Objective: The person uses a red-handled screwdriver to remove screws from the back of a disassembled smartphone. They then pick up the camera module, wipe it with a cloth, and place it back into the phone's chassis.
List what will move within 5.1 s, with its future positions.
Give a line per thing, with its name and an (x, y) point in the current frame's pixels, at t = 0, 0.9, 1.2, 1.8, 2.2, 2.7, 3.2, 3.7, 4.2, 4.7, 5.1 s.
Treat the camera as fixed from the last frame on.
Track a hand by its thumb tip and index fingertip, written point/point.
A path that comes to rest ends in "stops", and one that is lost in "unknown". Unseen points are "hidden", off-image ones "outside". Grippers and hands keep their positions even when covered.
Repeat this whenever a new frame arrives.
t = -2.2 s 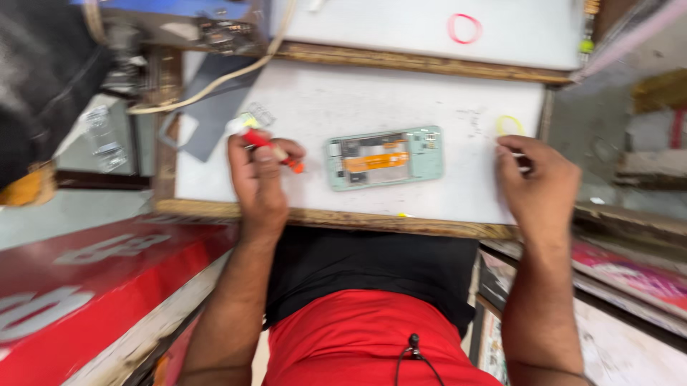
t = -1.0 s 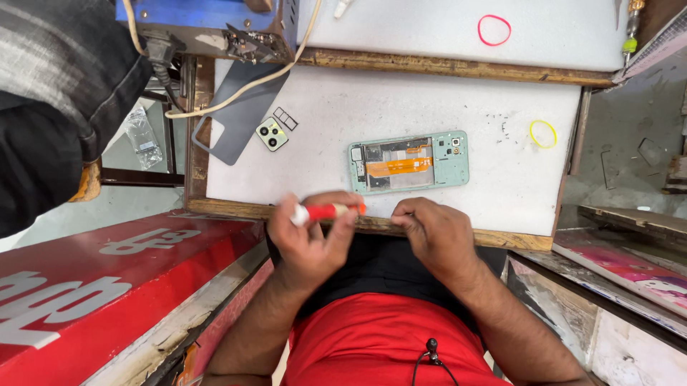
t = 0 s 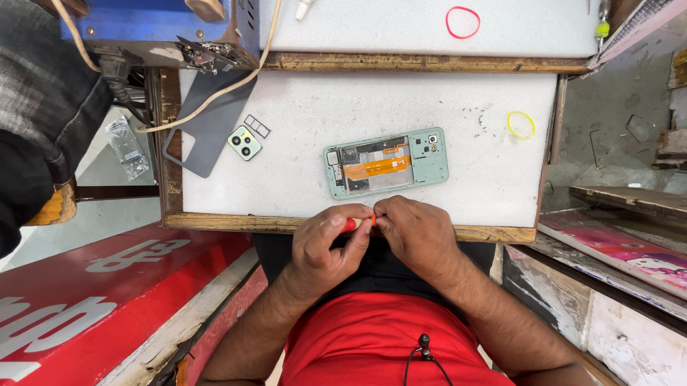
red-handled screwdriver: (353, 223) (298, 155) (302, 151) (311, 149) (305, 143) (315, 137) (325, 130) (329, 132) (337, 149) (271, 153) (279, 156)
left hand: (370, 222)/(342, 215) (316, 148)/(281, 141) (321, 148)/(290, 137) (325, 151)/(318, 135) (302, 147)/(316, 114) (315, 129)/(329, 95) (325, 124)/(329, 97) (334, 140)/(327, 115) (338, 144)/(341, 122) (274, 158)/(237, 134) (277, 155)/(243, 130)
right hand: (374, 221)/(381, 211) (372, 215)/(381, 203) (374, 214)/(380, 208) (380, 212)/(384, 208) (430, 169)/(433, 160) (452, 122)/(454, 114) (467, 127)/(470, 117) (506, 133)/(509, 118) (474, 117)/(477, 103) (473, 115)/(482, 106) (469, 108)/(479, 111)

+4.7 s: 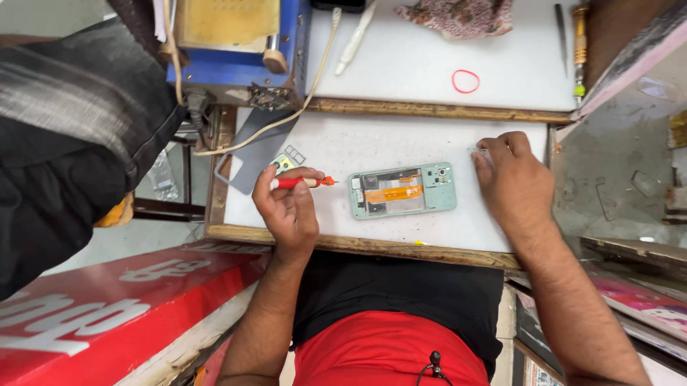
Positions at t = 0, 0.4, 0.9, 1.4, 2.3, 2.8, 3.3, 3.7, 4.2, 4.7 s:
red-handled screwdriver: (303, 182) (308, 186) (309, 185) (310, 186) (310, 184) (379, 255) (379, 254) (379, 255) (384, 253) (335, 221)
left hand: (305, 187)/(277, 166) (307, 186)/(281, 164) (305, 185)/(280, 164) (306, 187)/(279, 165) (306, 186)/(282, 162) (386, 256)/(374, 244) (387, 256)/(374, 244) (385, 255)/(374, 241) (394, 257)/(375, 245) (345, 221)/(320, 207)
right hand: (477, 157)/(484, 150) (473, 151)/(482, 154) (493, 161)/(503, 167) (517, 168)/(513, 161) (490, 181)/(490, 182) (396, 254)/(401, 246) (394, 256)/(400, 248) (396, 255)/(403, 247) (398, 252)/(404, 244) (392, 256)/(404, 231)

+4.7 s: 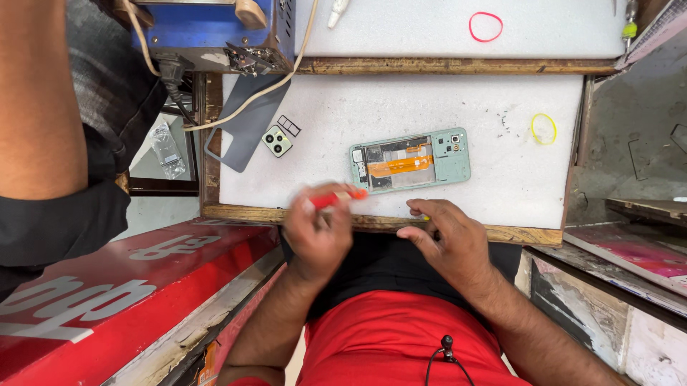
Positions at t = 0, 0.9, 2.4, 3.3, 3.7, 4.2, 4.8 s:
red-handled screwdriver: (336, 198) (377, 216) (332, 169) (378, 203) (378, 206) (383, 212) (392, 221)
left hand: (347, 198)/(318, 183) (388, 223)/(355, 197) (350, 167)/(319, 157) (392, 208)/(354, 175) (393, 214)/(356, 181) (402, 224)/(366, 191) (413, 228)/(383, 208)
right hand: (401, 232)/(414, 206) (408, 221)/(415, 214) (414, 220)/(414, 213) (408, 220)/(415, 207) stops

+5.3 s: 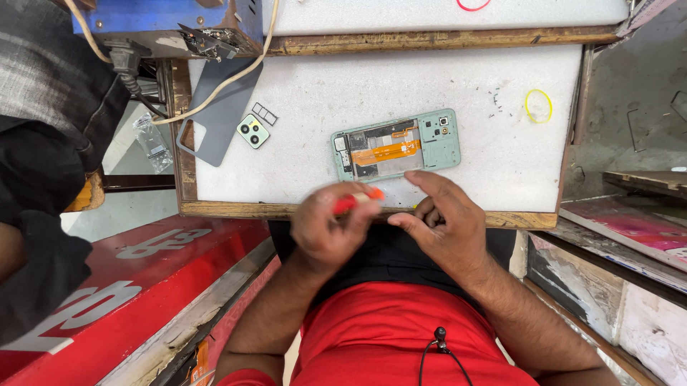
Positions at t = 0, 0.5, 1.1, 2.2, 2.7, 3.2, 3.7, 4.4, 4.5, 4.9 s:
red-handled screwdriver: (355, 200) (306, 163) (309, 158) (330, 156) (326, 156) (325, 151) (326, 158) (369, 217) (373, 216) (362, 201)
left hand: (374, 202)/(330, 188) (328, 159)/(283, 151) (334, 155)/(293, 140) (332, 164)/(336, 141) (334, 170)/(327, 146) (341, 160)/(329, 134) (336, 155)/(328, 140) (374, 225)/(343, 203) (380, 225)/(349, 201) (362, 208)/(334, 180)
right hand: (395, 220)/(413, 179) (404, 207)/(407, 188) (404, 205)/(405, 191) (401, 205)/(398, 189) (401, 205)/(398, 191) (403, 204)/(399, 191) (401, 206)/(398, 191) (404, 221)/(401, 207) (411, 219)/(407, 208) (436, 209)/(436, 207)

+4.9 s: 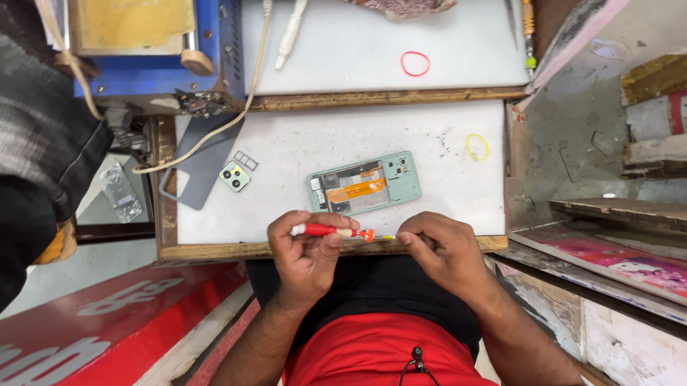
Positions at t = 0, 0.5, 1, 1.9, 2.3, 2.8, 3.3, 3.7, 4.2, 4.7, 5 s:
red-handled screwdriver: (335, 232) (301, 219) (299, 221) (300, 222) (301, 221) (299, 221) (298, 223) (299, 224) (299, 223) (298, 203) (419, 82)
left hand: (336, 237)/(309, 214) (305, 209)/(296, 184) (304, 210)/(297, 191) (306, 211)/(297, 194) (306, 210)/(296, 194) (304, 210)/(299, 194) (307, 210)/(300, 193) (307, 209)/(299, 194) (305, 209)/(297, 195) (315, 197)/(310, 189) (423, 111)/(425, 61)
right hand: (401, 234)/(401, 232) (451, 136)/(448, 124) (423, 116)/(427, 103) (431, 116)/(434, 110) (404, 131)/(409, 123) (418, 140)/(416, 134) (460, 146)/(455, 133) (466, 167)/(471, 153) (460, 140)/(458, 131) (471, 169)/(468, 159) (471, 173)/(468, 162)

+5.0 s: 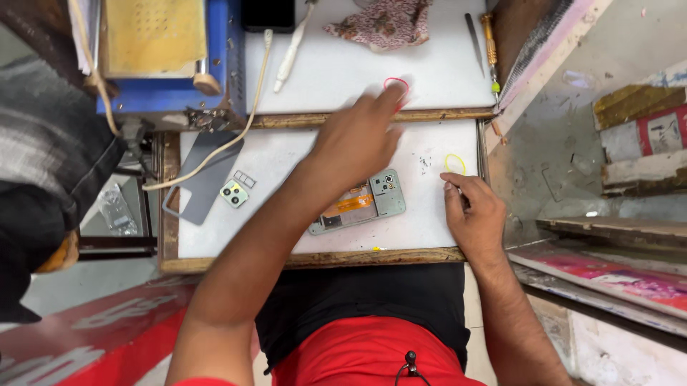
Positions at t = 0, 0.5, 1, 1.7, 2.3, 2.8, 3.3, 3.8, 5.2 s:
red-handled screwdriver: (399, 105) (429, 107) (437, 166) (440, 197) (447, 183) (440, 165) (435, 164) (428, 164) (431, 157)
opened mint-green smartphone: (353, 203) (352, 202) (351, 205) (363, 196) (376, 184) stops
left hand: (403, 130)/(402, 87) (334, 240)/(336, 188) (333, 241)/(323, 197) (373, 217)/(372, 189) (423, 179)/(436, 151) (438, 184)/(443, 153) (426, 178)/(438, 154) (425, 171)/(433, 153) (429, 162)/(430, 148)
right hand: (449, 186)/(446, 176) (447, 188)/(443, 178) (458, 169)/(455, 153) (440, 196)/(444, 181) (447, 185)/(448, 185) (445, 165)/(438, 169) (457, 151)/(445, 149) (452, 155)/(447, 149) (450, 155)/(444, 153)

